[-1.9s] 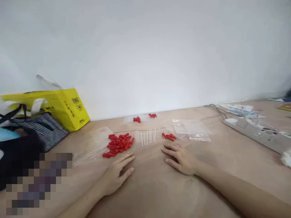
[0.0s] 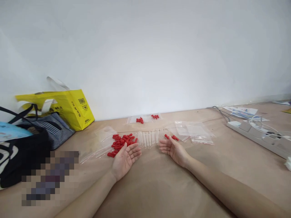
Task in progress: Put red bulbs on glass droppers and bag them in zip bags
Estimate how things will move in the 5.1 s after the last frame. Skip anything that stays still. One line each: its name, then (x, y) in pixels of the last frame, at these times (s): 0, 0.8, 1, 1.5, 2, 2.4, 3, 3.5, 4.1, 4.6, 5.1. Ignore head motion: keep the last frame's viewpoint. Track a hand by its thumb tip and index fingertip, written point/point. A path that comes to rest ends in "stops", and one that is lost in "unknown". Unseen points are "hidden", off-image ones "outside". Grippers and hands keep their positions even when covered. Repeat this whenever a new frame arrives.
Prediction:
red rubber bulb: hidden hidden hidden (136, 139) (143, 153) (143, 152) (145, 153) (144, 154) (146, 156) (146, 157) (146, 155)
clear glass dropper tube: hidden hidden hidden hidden hidden (158, 146) (153, 151) (152, 153) (153, 155) (153, 157) (153, 154)
left hand: (128, 142)/(139, 145) (138, 141)/(135, 140) (137, 140)/(133, 140) (136, 140)/(135, 140) (144, 155)/(143, 155) (144, 154)/(147, 149) (147, 155)/(149, 152) (148, 153)/(150, 154) (149, 157)/(150, 158) (149, 158)/(150, 159) (149, 157)/(150, 156)
right hand: (169, 135)/(159, 142) (167, 132)/(168, 133) (158, 131)/(161, 132) (158, 132)/(159, 131) unknown

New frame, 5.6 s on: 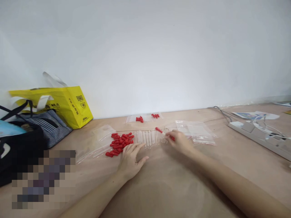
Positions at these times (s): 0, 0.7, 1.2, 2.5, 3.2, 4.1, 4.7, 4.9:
red rubber bulb: (159, 130) (171, 130) (181, 130) stops
clear glass dropper tube: (166, 136) hidden hidden (184, 138) stops
red rubber bulb: hidden hidden (168, 134) (163, 145) (160, 152) (156, 151) stops
clear glass dropper tube: hidden hidden hidden (143, 140) (146, 154) (147, 152) stops
left hand: (147, 156)/(146, 145) (146, 157)/(147, 158) (144, 155)/(145, 156) (145, 140)/(148, 140) (144, 162)/(147, 164) (144, 153)/(147, 152) stops
right hand: (168, 138)/(166, 139) (174, 134)/(175, 136) (166, 134)/(168, 135) (164, 147)/(162, 146) (162, 154)/(162, 154) (154, 153)/(152, 152) (155, 153)/(154, 153) (155, 153)/(154, 154)

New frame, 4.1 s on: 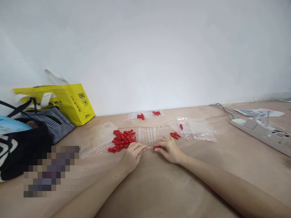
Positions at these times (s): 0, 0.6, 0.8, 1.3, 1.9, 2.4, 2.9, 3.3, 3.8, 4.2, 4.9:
red rubber bulb: (156, 147) (157, 147) (156, 148) (157, 150) (158, 152) (158, 149) (157, 152) (157, 153) (156, 152) (157, 148) (168, 127)
clear glass dropper tube: (148, 148) (148, 147) (149, 149) (149, 151) (150, 152) (150, 150) (150, 152) (150, 153) (149, 152) (149, 150) (156, 137)
left hand: (145, 149)/(148, 148) (145, 149)/(149, 147) (145, 150)/(150, 148) (147, 151)/(148, 153) (147, 152)/(149, 154) (147, 150)/(149, 151) (147, 152)/(151, 153) (147, 152)/(151, 153) (148, 152)/(151, 152) (148, 151)/(150, 152) (149, 154)/(149, 144)
right hand: (155, 149)/(153, 149) (155, 149)/(155, 150) (156, 149)/(155, 150) (155, 152)/(155, 152) (155, 153)/(155, 154) (155, 151)/(154, 150) (155, 154)/(154, 154) (154, 154)/(153, 154) (154, 154)/(153, 153) (155, 154)/(154, 147) (164, 130)/(163, 125)

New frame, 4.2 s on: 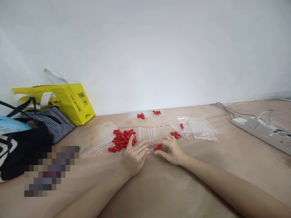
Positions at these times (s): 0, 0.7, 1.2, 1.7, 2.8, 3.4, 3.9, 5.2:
red rubber bulb: (158, 148) (169, 127) (188, 121) hidden (185, 127) stops
clear glass dropper tube: (150, 150) (157, 137) (191, 132) hidden (190, 134) stops
red rubber bulb: hidden hidden hidden hidden (140, 144) (143, 145) (144, 147) (146, 149)
clear glass dropper tube: hidden hidden hidden hidden hidden (159, 134) (160, 134) (153, 148)
left hand: (148, 151)/(150, 152) (149, 153)/(150, 143) (146, 150)/(147, 147) (144, 149)/(145, 148) (142, 143)/(144, 144) (145, 147)/(147, 146) (145, 148)/(148, 146) (147, 149)/(150, 147)
right hand: (155, 154)/(154, 146) (164, 129)/(163, 124) (188, 124)/(187, 121) (176, 129)/(178, 129) (155, 136)/(156, 136) (158, 129)/(159, 127) (156, 128)/(159, 127) (158, 151)/(154, 150)

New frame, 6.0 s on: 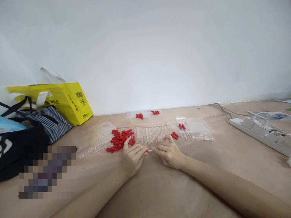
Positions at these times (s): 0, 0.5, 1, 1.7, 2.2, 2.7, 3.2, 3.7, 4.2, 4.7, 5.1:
red rubber bulb: (146, 151) (146, 152) (146, 153) (145, 151) (144, 152) (178, 124) (181, 125) (183, 126) stops
clear glass dropper tube: (152, 151) (152, 152) (152, 151) (152, 150) (152, 149) hidden hidden hidden hidden hidden (190, 135)
clear glass dropper tube: hidden hidden hidden hidden hidden hidden hidden hidden hidden (171, 129) (149, 145)
left hand: (147, 151)/(149, 151) (147, 152)/(149, 153) (147, 152)/(148, 155) (148, 151)/(149, 150) (147, 150)/(148, 151) (148, 156)/(149, 145) (148, 155)/(149, 147) (147, 155)/(148, 148) (147, 155)/(148, 148) (147, 154)/(149, 147) (147, 144)/(149, 143)
right hand: (159, 151)/(153, 151) (158, 152)/(153, 153) (158, 152)/(152, 153) (158, 149)/(152, 149) (155, 150)/(152, 151) (181, 128)/(181, 129) (175, 131)/(176, 131) (174, 138)/(175, 138) unknown

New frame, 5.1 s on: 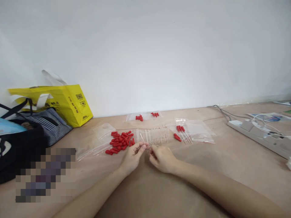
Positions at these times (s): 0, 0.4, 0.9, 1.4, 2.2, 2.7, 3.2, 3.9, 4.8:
clear glass dropper tube: (148, 147) (138, 141) (144, 144) (147, 149) (147, 150) (147, 150) (150, 150) stops
red rubber bulb: (177, 139) (176, 135) (176, 132) (172, 128) (156, 150) (156, 149) (159, 150) (157, 152) (156, 151)
left hand: (146, 145)/(148, 145) (139, 140)/(140, 141) (141, 147)/(145, 144) (143, 150)/(146, 150) (142, 150)/(146, 149) (141, 150)/(146, 150) (141, 151)/(148, 150) (142, 153)/(149, 153) (143, 153)/(149, 153)
right hand: (150, 156)/(150, 156) (172, 133)/(173, 134) (176, 135)/(176, 134) (171, 130)/(170, 129) (156, 152)/(154, 151) (156, 151)/(155, 151) (155, 152)/(155, 152) (155, 154)/(154, 154) (154, 153)/(154, 154)

